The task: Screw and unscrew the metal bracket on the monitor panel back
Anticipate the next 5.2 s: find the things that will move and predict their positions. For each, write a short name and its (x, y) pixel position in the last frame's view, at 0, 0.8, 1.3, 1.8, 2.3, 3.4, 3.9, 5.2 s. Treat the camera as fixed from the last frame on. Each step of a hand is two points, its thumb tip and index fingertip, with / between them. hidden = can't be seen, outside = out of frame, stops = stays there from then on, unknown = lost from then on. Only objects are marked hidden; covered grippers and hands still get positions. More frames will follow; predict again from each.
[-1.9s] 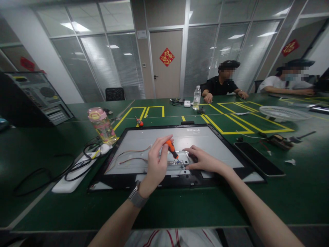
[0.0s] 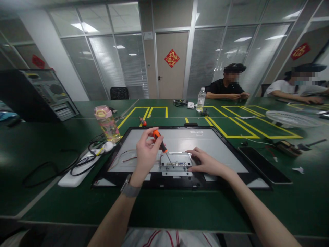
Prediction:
left hand: (163, 137)/(159, 130) (166, 143)/(167, 137) (160, 137)/(165, 132) (160, 136)/(166, 132) (164, 138)/(166, 139) (166, 141)/(168, 140) (166, 141)/(168, 140) (164, 139)/(165, 140)

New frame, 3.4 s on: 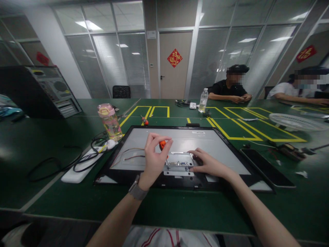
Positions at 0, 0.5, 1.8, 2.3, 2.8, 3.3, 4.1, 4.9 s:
left hand: (168, 140)/(171, 139) (169, 141)/(171, 139) (167, 138)/(168, 139) (164, 138)/(166, 137) (160, 138)/(167, 140) (160, 137)/(168, 138) (166, 139)/(170, 139) (166, 139)/(170, 138)

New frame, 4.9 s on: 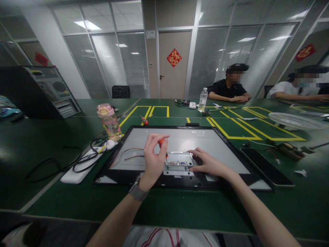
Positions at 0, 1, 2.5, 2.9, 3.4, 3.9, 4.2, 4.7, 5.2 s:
left hand: (165, 139)/(169, 138) (161, 139)/(166, 135) (163, 139)/(169, 136) (160, 139)/(168, 133) (159, 139)/(166, 131) (165, 139)/(161, 136) (162, 138)/(166, 139) stops

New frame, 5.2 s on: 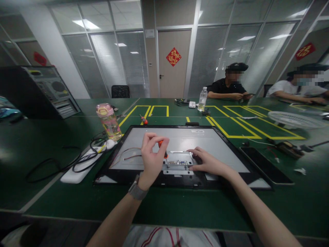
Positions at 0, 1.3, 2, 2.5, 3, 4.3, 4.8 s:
left hand: (166, 139)/(168, 140) (166, 138)/(167, 133) (159, 137)/(167, 134) (159, 138)/(167, 133) (158, 138)/(166, 133) (167, 139)/(166, 136) (163, 138)/(164, 136)

